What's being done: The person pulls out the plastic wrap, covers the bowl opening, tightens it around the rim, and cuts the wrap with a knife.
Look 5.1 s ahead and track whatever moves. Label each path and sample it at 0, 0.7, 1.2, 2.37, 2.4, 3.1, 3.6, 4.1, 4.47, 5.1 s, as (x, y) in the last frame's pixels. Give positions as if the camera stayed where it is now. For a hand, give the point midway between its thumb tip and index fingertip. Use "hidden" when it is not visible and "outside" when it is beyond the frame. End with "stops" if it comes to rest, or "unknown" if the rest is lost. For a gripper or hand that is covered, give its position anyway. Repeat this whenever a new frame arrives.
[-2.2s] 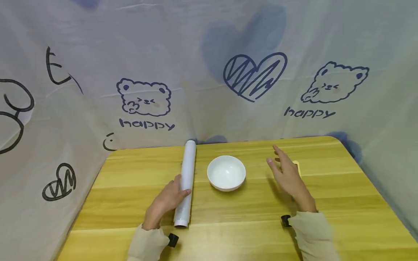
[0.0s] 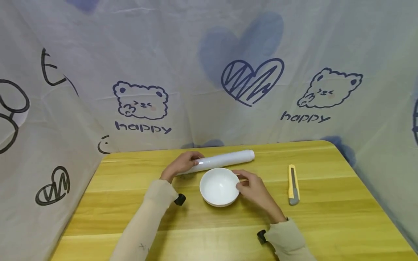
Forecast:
right hand: (233, 175) (231, 178) (237, 166) (238, 155) (239, 155) (242, 154) (241, 151) (242, 145) stops

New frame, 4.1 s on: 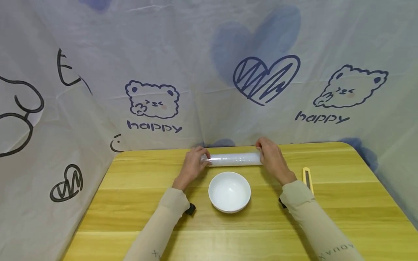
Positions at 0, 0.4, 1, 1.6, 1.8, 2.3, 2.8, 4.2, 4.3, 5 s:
left hand: (209, 159) (208, 157) (210, 158) (206, 158) (205, 154) (204, 148) (203, 145) (201, 134) (201, 134) (203, 126)
right hand: (253, 146) (253, 145) (253, 145) (252, 143) (253, 143) (254, 141) (255, 139) (257, 127) (257, 126) (260, 127)

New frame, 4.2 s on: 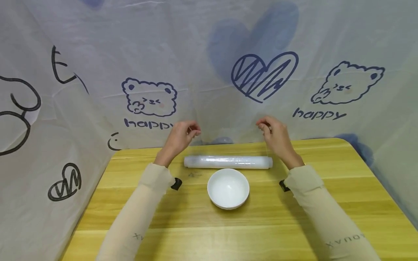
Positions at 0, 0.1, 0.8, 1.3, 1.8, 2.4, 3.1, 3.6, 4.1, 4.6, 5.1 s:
roll of plastic wrap: (228, 162) (228, 163) (228, 165) (228, 166) (228, 167) (227, 169) stops
left hand: (199, 132) (199, 131) (201, 124) (200, 121) (199, 120) (196, 124) (190, 144) (186, 168) (185, 194) (187, 207) (192, 206)
right hand: (255, 124) (255, 123) (259, 124) (259, 120) (259, 116) (260, 122) (261, 144) (260, 175) (253, 209) (249, 221) (248, 219)

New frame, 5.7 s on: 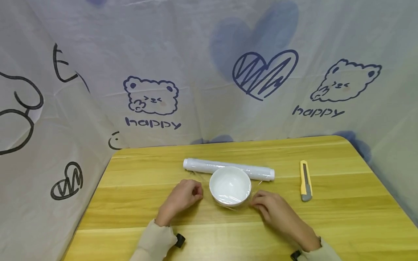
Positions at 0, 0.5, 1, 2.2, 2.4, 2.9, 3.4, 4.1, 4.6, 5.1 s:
roll of plastic wrap: (229, 168) (229, 167) (229, 167) (227, 168) (227, 167) (235, 168) (244, 171) (244, 173) (245, 175) (243, 179)
white bowl: (230, 186) (230, 186) (230, 186) (230, 186) (230, 186) (231, 184) (228, 180) (226, 179) (224, 177) (221, 174)
left hand: (201, 193) (208, 186) (212, 182) (209, 189) (214, 193) (222, 188) (217, 181) (215, 181) (214, 178) (210, 172)
right hand: (248, 202) (243, 200) (247, 190) (256, 162) (254, 162) (258, 171) (257, 181) (250, 171) (249, 175) (245, 173)

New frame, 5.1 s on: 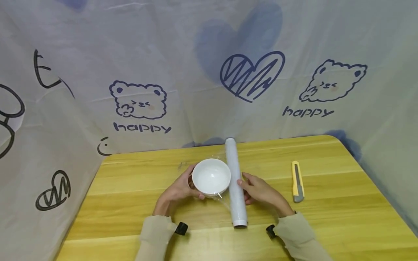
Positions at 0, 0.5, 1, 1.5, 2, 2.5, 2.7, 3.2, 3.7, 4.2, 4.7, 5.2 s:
roll of plastic wrap: (235, 181) (234, 181) (235, 181) (239, 179) (243, 174) (243, 175) (243, 176) (244, 175) (248, 176) (249, 178) stops
white bowl: (212, 178) (211, 177) (211, 178) (210, 177) (210, 177) (207, 176) (207, 177) (206, 176) (205, 176) stops
right hand: (236, 175) (233, 174) (231, 176) (236, 170) (238, 169) (242, 165) (240, 167) (243, 167) (246, 166) (246, 167) stops

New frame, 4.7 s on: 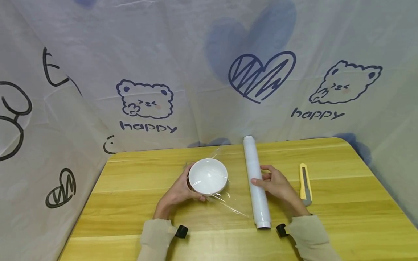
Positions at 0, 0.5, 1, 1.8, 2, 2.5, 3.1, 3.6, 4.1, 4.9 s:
yellow utility knife: (305, 184) (305, 184) (305, 184) (305, 184) (305, 184) (306, 189) (301, 176) (291, 173) stops
right hand: (252, 171) (252, 171) (252, 172) (264, 165) (278, 163) (296, 176) (292, 170) (286, 165) (281, 169) (282, 165)

